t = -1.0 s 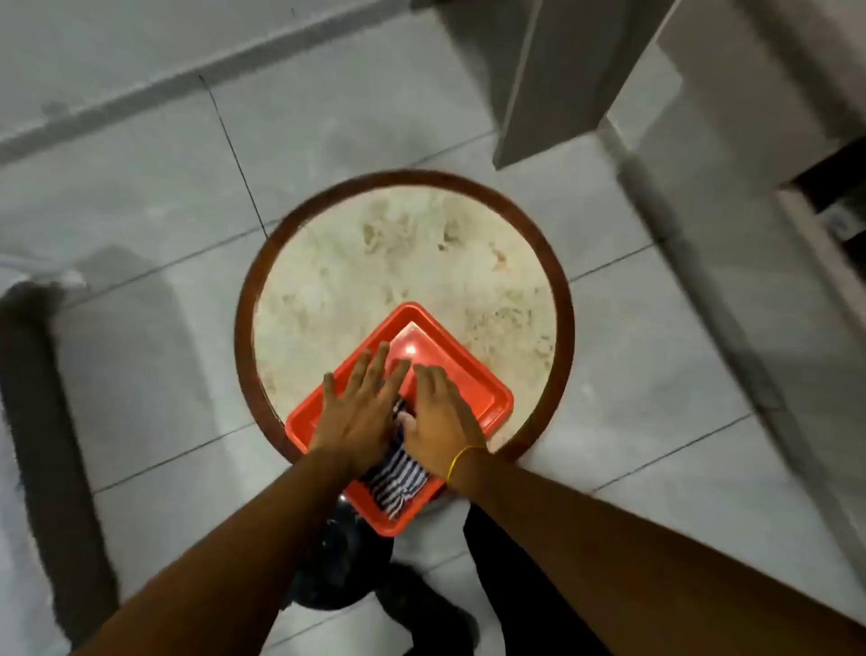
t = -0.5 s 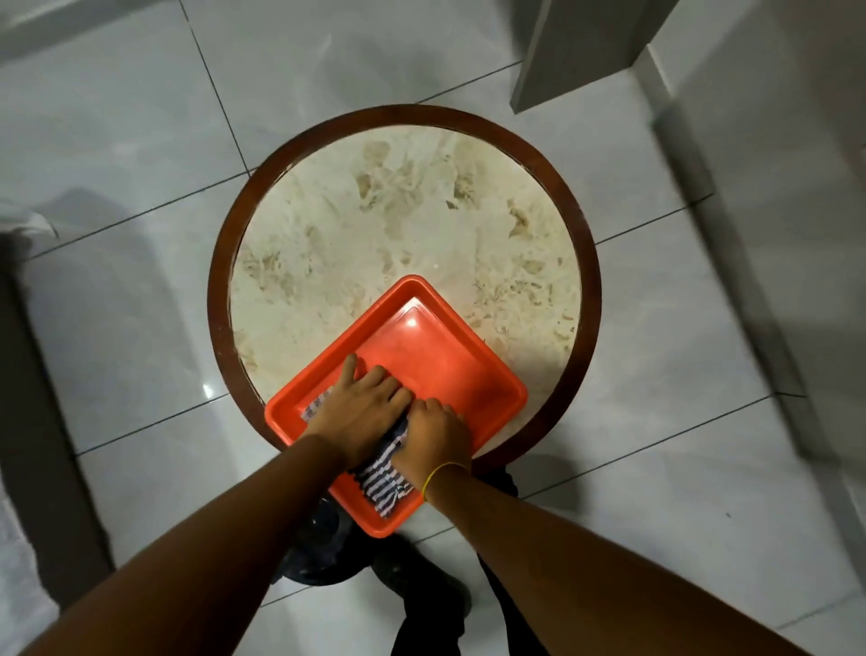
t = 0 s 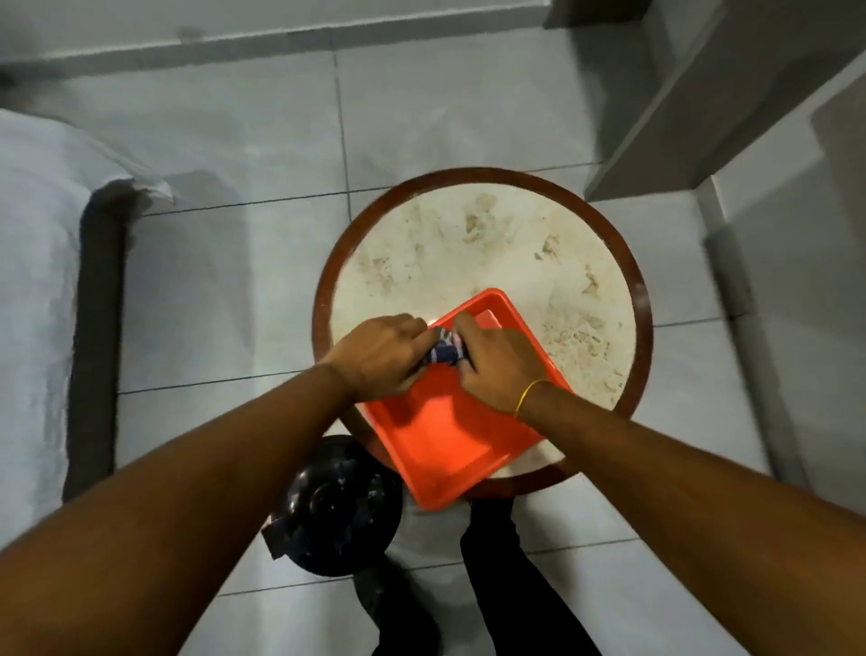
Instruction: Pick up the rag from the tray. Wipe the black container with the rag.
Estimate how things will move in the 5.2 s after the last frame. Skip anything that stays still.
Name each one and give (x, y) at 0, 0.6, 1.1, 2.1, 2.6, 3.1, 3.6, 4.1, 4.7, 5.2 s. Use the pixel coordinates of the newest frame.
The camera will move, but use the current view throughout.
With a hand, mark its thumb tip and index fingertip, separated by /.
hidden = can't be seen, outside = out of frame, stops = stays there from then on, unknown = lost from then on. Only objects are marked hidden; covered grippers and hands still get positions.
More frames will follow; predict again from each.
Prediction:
blue and white checked rag: (444, 348) (208, 451) (266, 509) (302, 474) (377, 497) (377, 533) (359, 547) (341, 561) (309, 546) (334, 512)
left hand: (418, 363)/(422, 341) (209, 473)/(209, 436) (274, 535)/(262, 513) (266, 530)/(278, 539) (278, 525)/(290, 534) (273, 526)/(288, 532) (297, 495)/(304, 494) (286, 495)/(301, 513) (287, 494)/(292, 525) (284, 499)/(294, 522)
right hand: (462, 361)/(458, 338) (261, 440)/(222, 427) (291, 527)/(273, 499) (293, 488)/(287, 464) (379, 480)/(400, 462) (370, 517)/(420, 516) unknown

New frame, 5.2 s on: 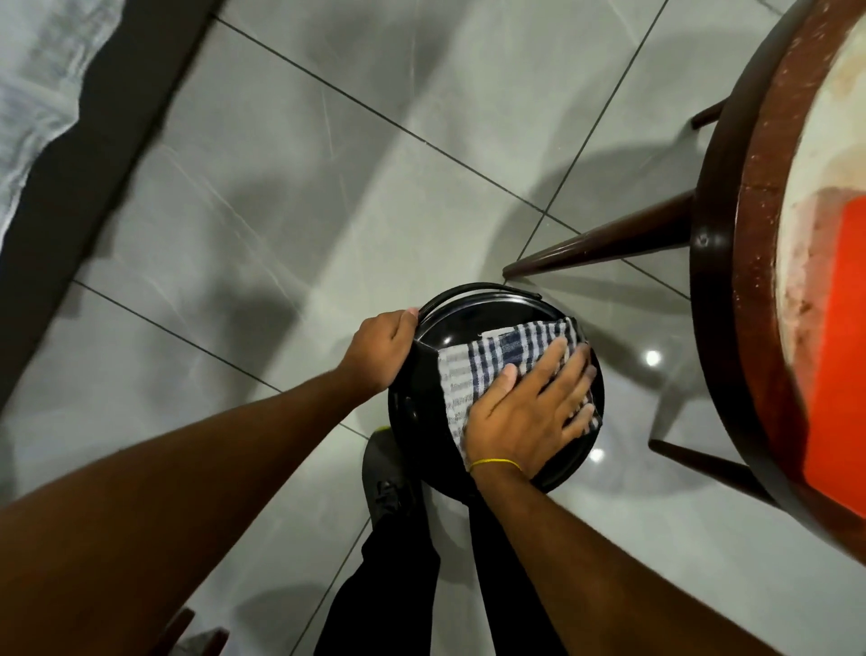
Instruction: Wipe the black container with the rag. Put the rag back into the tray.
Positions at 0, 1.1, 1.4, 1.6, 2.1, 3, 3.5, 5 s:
blue and white checked rag: (511, 381) (546, 403) (559, 397) (544, 369) (542, 389) (506, 418) (487, 422) hidden
right hand: (512, 369)/(564, 343) (552, 384)/(604, 389) (591, 389)/(610, 410) (540, 344)/(596, 337) (521, 419)/(533, 343) (468, 475)/(477, 389) (452, 471)/(458, 393) unknown

